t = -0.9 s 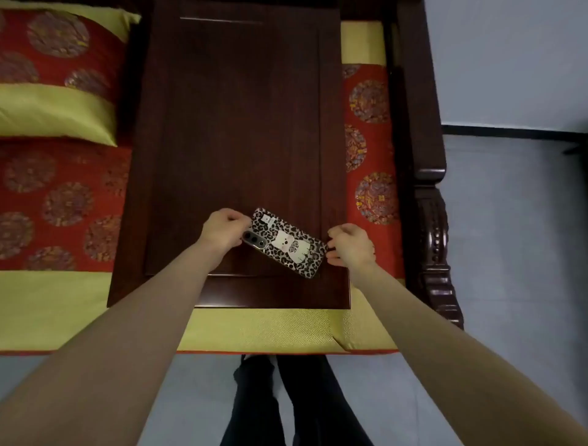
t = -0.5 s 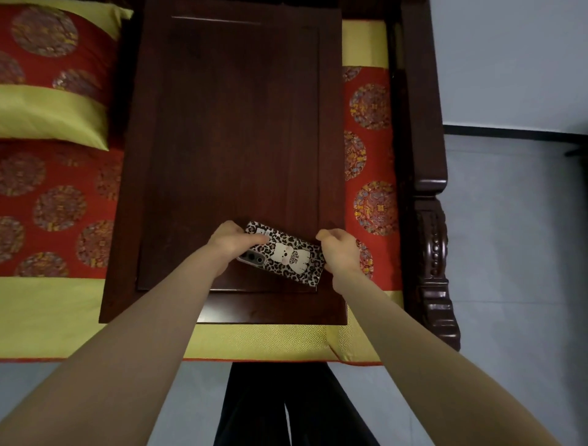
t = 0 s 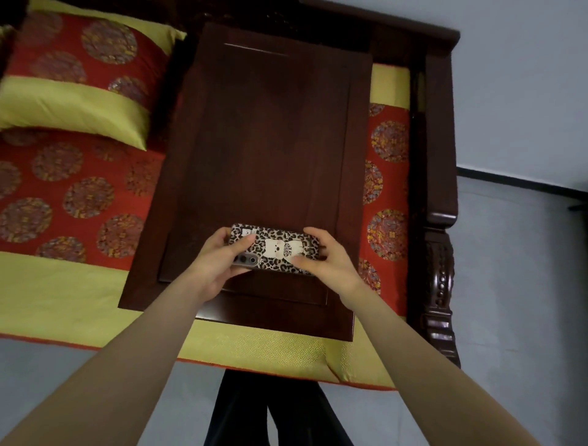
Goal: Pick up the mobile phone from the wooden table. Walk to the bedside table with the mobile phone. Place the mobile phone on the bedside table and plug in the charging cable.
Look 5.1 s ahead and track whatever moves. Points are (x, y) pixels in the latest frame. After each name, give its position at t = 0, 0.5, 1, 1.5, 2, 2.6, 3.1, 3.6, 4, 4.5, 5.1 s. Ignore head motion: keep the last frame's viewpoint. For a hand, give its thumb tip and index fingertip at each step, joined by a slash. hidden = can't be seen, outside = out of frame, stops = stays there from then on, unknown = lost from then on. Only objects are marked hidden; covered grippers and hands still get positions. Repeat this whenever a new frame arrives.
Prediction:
phone in leopard-print case: (274, 249) outside outside outside hidden hidden hidden outside outside outside outside
left hand: (255, 237)/(250, 235) outside outside outside unknown
right hand: (290, 261)/(302, 231) (71, 362)/(42, 300) outside outside outside outside outside outside outside outside outside

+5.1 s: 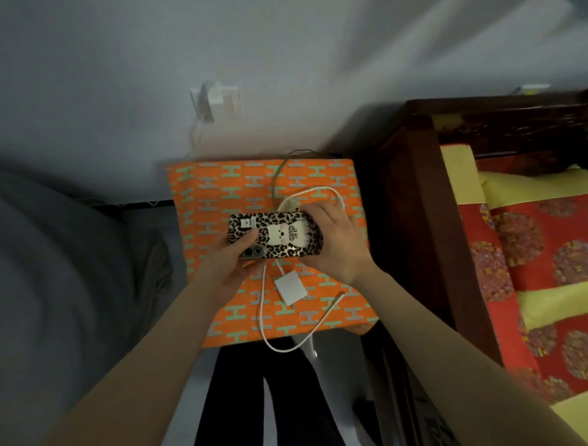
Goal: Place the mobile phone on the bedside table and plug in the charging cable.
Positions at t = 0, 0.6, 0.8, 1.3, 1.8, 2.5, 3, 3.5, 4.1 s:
phone in leopard-print case: (275, 235) (258, 236) (260, 236) (248, 238) (249, 245) (205, 250) (244, 246) (247, 255) (247, 255)
white charging cable: (265, 274) (264, 281) (266, 279) (276, 270) (276, 274) (272, 265) (275, 262) (282, 250) (281, 253)
white charger adapter: (290, 288) (290, 288) (290, 288) (290, 288) (290, 288) (290, 288) (301, 270) (331, 213) (310, 212)
left hand: (258, 233)/(257, 226) (237, 237)/(235, 229) (239, 237)/(237, 230) (224, 242)/(235, 233) (227, 244)/(234, 235) (186, 241)/(192, 233) (237, 231)/(229, 221) (270, 219)/(267, 197) (295, 227)/(294, 203)
right hand: (295, 257)/(300, 206) (328, 300)/(333, 305) (324, 276)/(325, 279) (302, 239)/(298, 233) (299, 245)/(296, 243) (287, 276)/(294, 261) (289, 266)/(297, 252) (329, 216)/(337, 207) (301, 209)/(310, 211)

